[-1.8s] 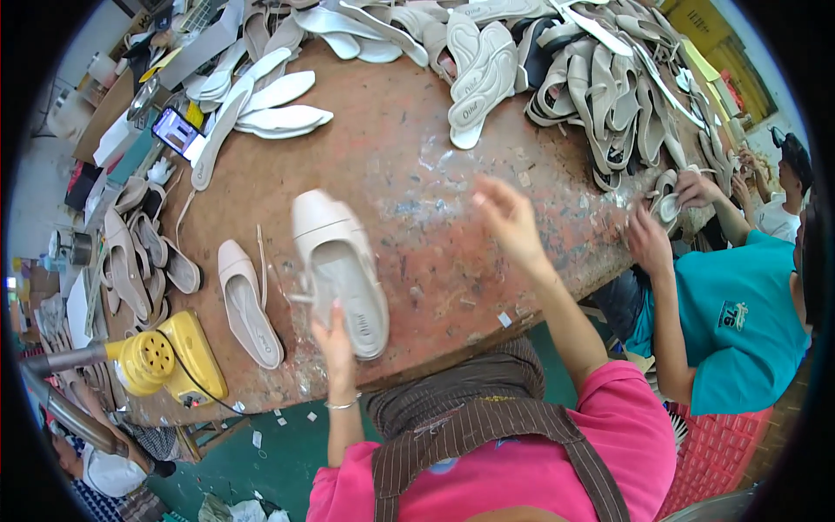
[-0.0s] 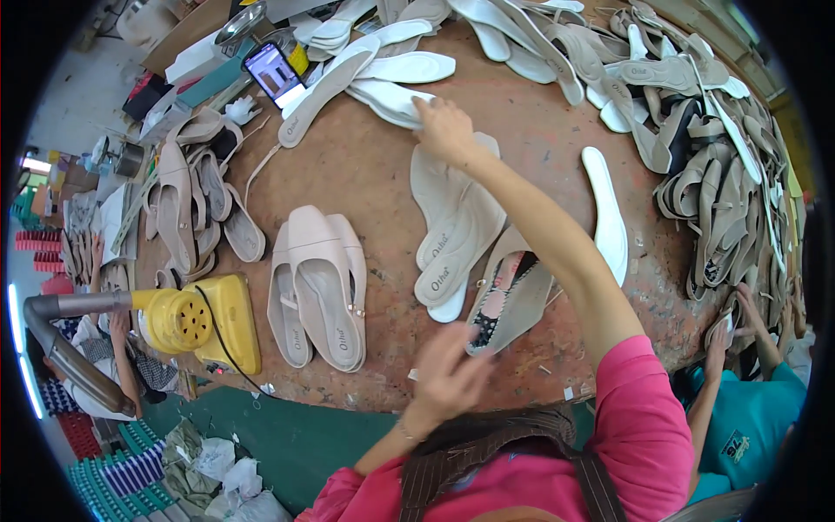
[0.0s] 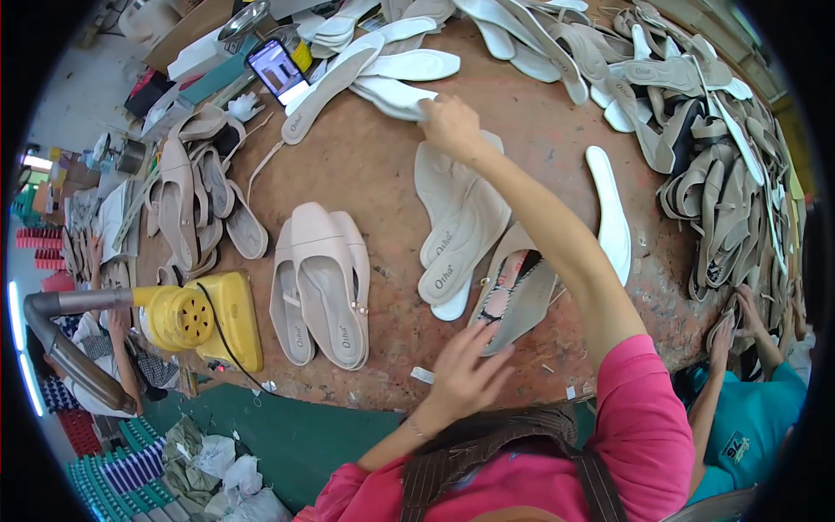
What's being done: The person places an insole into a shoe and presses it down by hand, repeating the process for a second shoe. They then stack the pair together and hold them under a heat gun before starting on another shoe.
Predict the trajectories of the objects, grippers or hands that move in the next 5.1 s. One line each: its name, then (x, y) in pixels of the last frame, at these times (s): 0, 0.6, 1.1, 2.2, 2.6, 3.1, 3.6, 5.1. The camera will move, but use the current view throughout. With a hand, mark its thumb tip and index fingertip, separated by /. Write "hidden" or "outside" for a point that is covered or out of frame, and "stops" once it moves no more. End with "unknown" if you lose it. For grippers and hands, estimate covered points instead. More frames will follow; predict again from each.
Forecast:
pale beige slingback shoe: (517, 287) (500, 309) (473, 363) (458, 380) (454, 380) (456, 379) (483, 350) (481, 329)
beige Otha insole: (398, 95) (513, 182) (539, 212) (454, 387) (450, 386) (455, 382) (481, 373) (484, 357)
beige Otha insole: (393, 110) (516, 191) (542, 214) (543, 231) stops
left hand: (492, 362)/(489, 336) (469, 365)/(482, 354) (443, 394)/(444, 383) (409, 388)/(386, 367) (408, 377)/(393, 365) (390, 371)/(388, 366) (488, 410)/(474, 414) (503, 412)/(496, 375)
right hand: (424, 121)/(429, 104) (547, 189)/(552, 161) (509, 186)/(520, 159) (451, 391)/(434, 380) (446, 390)/(431, 374) (446, 400)/(425, 388) (503, 330)/(506, 305) (478, 327)/(480, 316)

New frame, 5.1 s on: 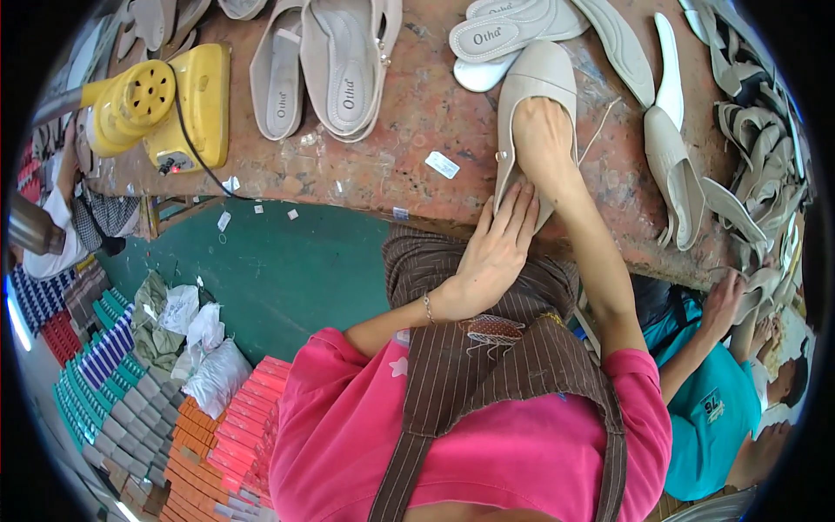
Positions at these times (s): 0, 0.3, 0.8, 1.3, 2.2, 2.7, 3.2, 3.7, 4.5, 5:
nested beige slingback shoes: (347, 57) (347, 57) (347, 57) (347, 57) (361, 58) (401, 97) (403, 125) outside (136, 7) (136, 7)
pale beige slingback shoe: (277, 76) (277, 76) (277, 76) (277, 76) (277, 76) (277, 76) (277, 76) (277, 76) (264, 123) (291, 106)
pale beige slingback shoe: (535, 130) (549, 134) (299, 9) (271, 35) (238, 122) (238, 122) (238, 122) (238, 122) (249, 116) (227, 114)
beige Otha insole: (532, 163) (478, 129) (370, 78) (270, 50) (250, 139) (250, 139) (250, 139) (250, 139) (255, 135) hidden
woven beige slingback shoe: (673, 176) (673, 176) (668, 171) (659, 166) (350, 20) (441, 37) (443, 35) hidden hidden hidden
left hand: (521, 251)/(529, 199) (538, 251)/(537, 201) (307, 124)/(293, 112) (291, 105)/(280, 113) (309, 108)/(321, 90) (379, 132)/(364, 112) (343, 150)/(394, 88) outside (263, 148)/(259, 150) (262, 142)/(300, 121)
right hand: (519, 136)/(524, 126) (526, 133)/(527, 130) (681, 218)/(699, 204) (672, 210)/(669, 202) (334, 129)/(379, 36) (473, 137)/(467, 90) (522, 182)/(465, 140) (519, 171)/(522, 139) (534, 155)/(522, 143) (535, 152)/(524, 141)

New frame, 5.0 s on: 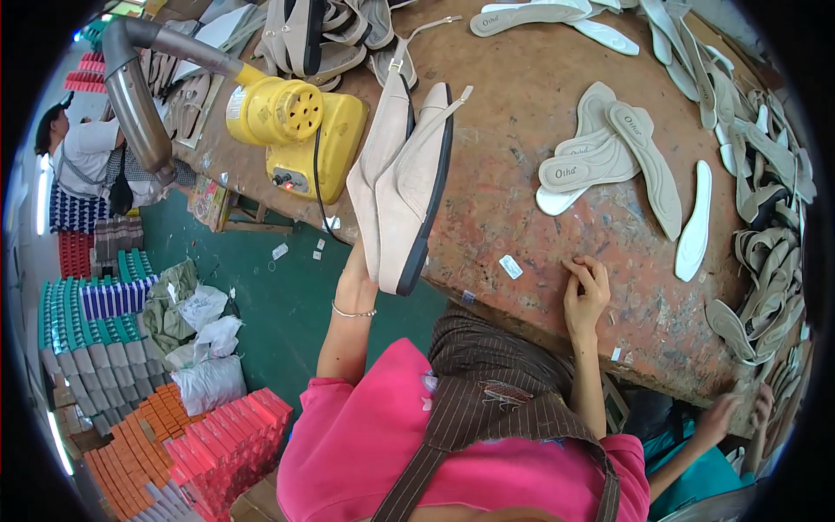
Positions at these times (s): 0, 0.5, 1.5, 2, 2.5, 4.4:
pale beige slingback shoe: (417, 189) outside hidden hidden hidden hidden
pale beige slingback shoe: (382, 176) outside hidden hidden hidden hidden
pale beige slingback shoe: hidden (673, 313) (602, 263) (426, 170) (418, 168) (418, 168)
white insole: (695, 222) (695, 222) (695, 222) (699, 216) (681, 222) (660, 294)
beige shoes without insoles: hidden hidden (771, 303) (771, 303) (771, 303) (699, 232)
left hand: (382, 205)/(414, 202) (239, 30)/(244, 29) (587, 321)/(584, 256) (413, 195)/(387, 164) (507, 260)/(500, 224) unknown
right hand: (578, 273)/(571, 263) (573, 282)/(569, 271) (627, 322)/(631, 309) (663, 245)/(687, 232) (660, 261)/(674, 252) (688, 253)/(713, 234)

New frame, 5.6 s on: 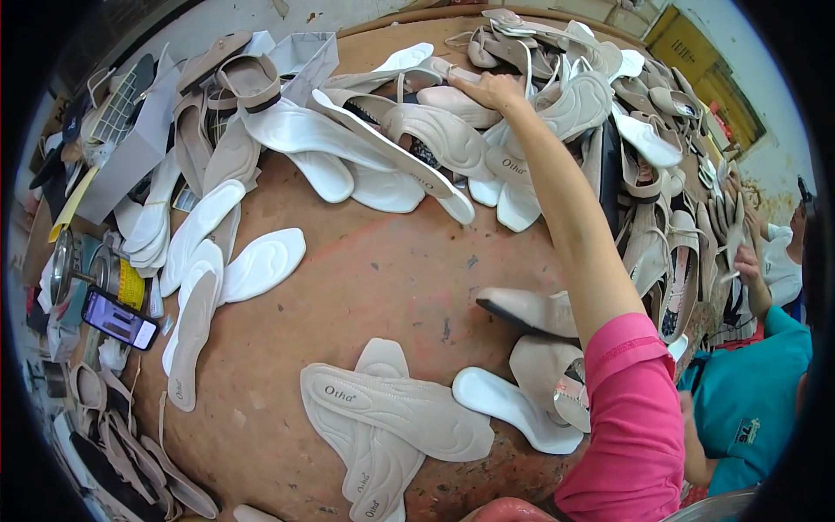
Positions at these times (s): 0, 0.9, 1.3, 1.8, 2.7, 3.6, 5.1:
pale beige slingback shoe: (459, 102) (399, 371) stops
pale beige slingback shoe: hidden hidden hidden (439, 415) (384, 443) outside outside
beige Otha insole: hidden (295, 457) (360, 167) (370, 337) (471, 510) (544, 473) outside
white insole: hidden hidden hidden hidden (346, 415) (418, 506) outside
left hand: outside/(383, 518) outside outside outside (358, 481)/(352, 471) outside outside
right hand: (444, 83)/(479, 73) (337, 464)/(345, 429) (365, 171)/(381, 151) (373, 342)/(354, 314) (476, 506)/(461, 501) (533, 490)/(529, 448) outside

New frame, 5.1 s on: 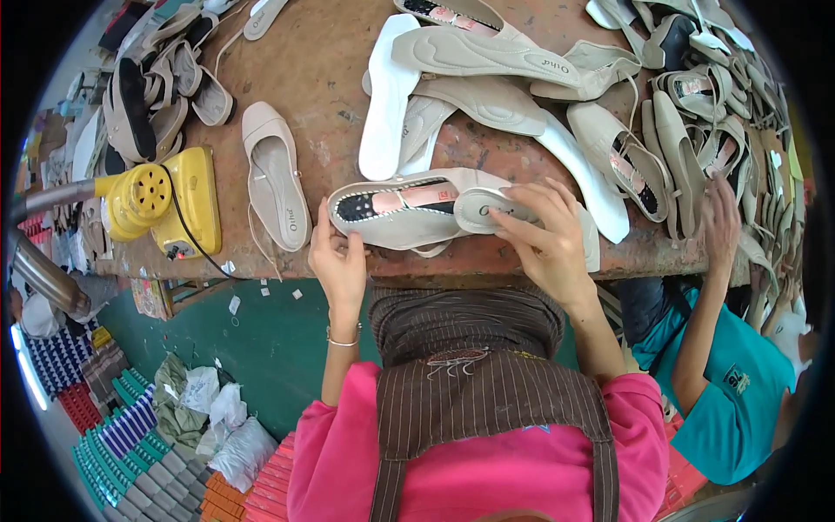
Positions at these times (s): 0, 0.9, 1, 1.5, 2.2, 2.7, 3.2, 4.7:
pale beige slingback shoe: (424, 209) (448, 231) (450, 232) (449, 227) (486, 191) (485, 189) (483, 189) (346, 179)
beige Otha insole: (522, 219) (467, 236) (469, 237) (466, 229) (490, 248) (488, 215) (485, 192) hidden
beige Otha insole: (483, 55) (483, 55) (483, 55) (483, 55) hidden hidden hidden (463, 59)
left hand: (356, 232)/(324, 202) (394, 237)/(378, 223) (390, 237)/(379, 224) (377, 228)/(377, 228) (500, 299)/(501, 263) (494, 304)/(494, 268) (491, 299)/(491, 265) (341, 283)/(328, 270)
right hand: (512, 232)/(500, 210) (422, 246)/(408, 233) (424, 250)/(408, 233) (439, 257)/(421, 241) (500, 273)/(495, 244) (479, 253)/(468, 213) (478, 227)/(479, 178) (498, 75)/(503, 47)

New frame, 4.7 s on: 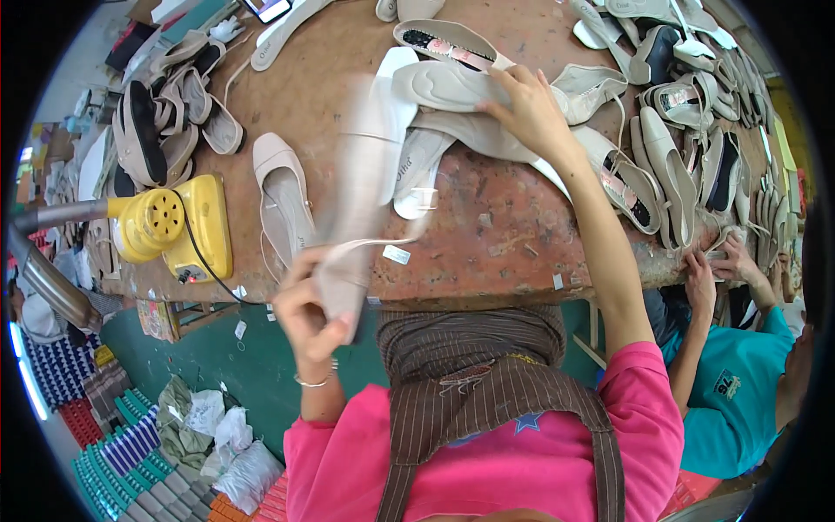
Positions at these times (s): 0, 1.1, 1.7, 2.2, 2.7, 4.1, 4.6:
pale beige slingback shoe: (451, 47) (451, 47) (471, 52) (466, 237) (451, 249) (456, 220) (463, 215)
pale beige slingback shoe: (355, 209) (264, 211) stops
beige Otha insole: (459, 89) (503, 205) (608, 241) (633, 234) (460, 250) (461, 247) (463, 224)
white insole: (398, 111) (436, 128) (322, 118) stops
left hand: (352, 307)/(338, 294) (418, 193)/(400, 130) (427, 54)/(436, 49) (440, 272)/(455, 257) (397, 267)/(368, 244) (484, 318)/(474, 297) (486, 323)/(478, 287)
right hand: (493, 102)/(496, 75) (533, 221)/(516, 178) (628, 226)/(595, 218) (651, 220)/(631, 178) (435, 267)/(422, 254) (480, 246)/(472, 223) (467, 246)/(464, 203)

